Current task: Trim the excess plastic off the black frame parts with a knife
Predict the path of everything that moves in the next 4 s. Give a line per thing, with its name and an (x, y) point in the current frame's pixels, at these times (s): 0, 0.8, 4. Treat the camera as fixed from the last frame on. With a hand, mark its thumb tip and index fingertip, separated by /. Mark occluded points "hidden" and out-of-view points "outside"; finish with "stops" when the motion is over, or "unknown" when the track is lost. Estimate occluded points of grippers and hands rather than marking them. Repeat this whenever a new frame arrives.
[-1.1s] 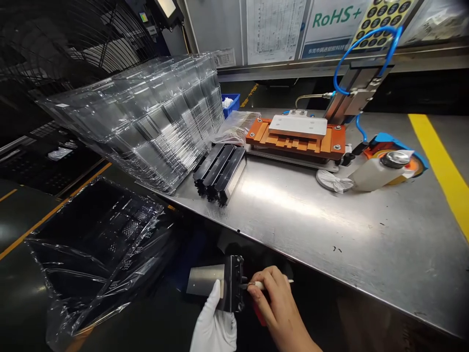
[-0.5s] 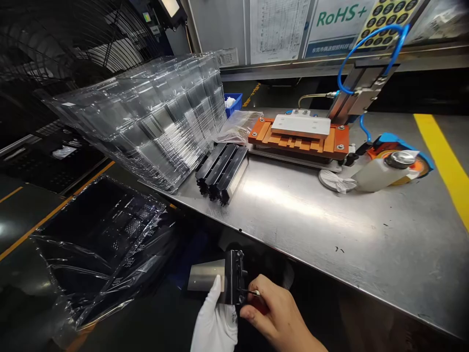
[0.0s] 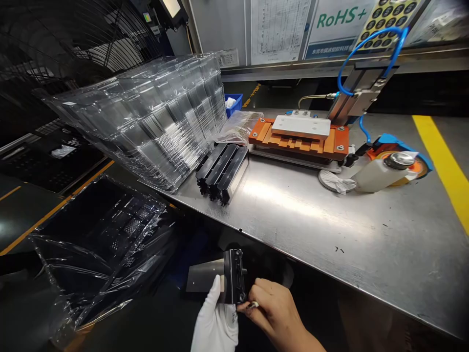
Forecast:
small trimming knife: (253, 305) (252, 307) (276, 281)
right hand: (240, 304)/(256, 314) (249, 295)/(238, 300) (240, 317)/(260, 304)

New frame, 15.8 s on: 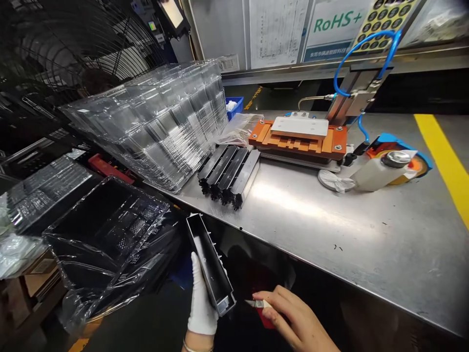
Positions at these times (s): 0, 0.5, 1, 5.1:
small trimming knife: (262, 304) (250, 308) (249, 299) (256, 273)
left hand: (196, 252)/(216, 256) (201, 257)/(217, 254) (198, 263)/(214, 257) unknown
right hand: (263, 308)/(253, 300) (251, 317)/(242, 304) (249, 305)/(242, 300) (259, 272)/(255, 282)

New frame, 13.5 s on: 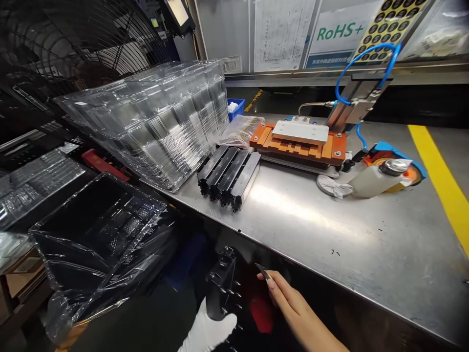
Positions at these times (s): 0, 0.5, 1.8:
black plastic frame part: (226, 300) (242, 308) (238, 303)
right hand: (268, 281)/(257, 278) (253, 289)/(263, 293) (265, 276)/(257, 286)

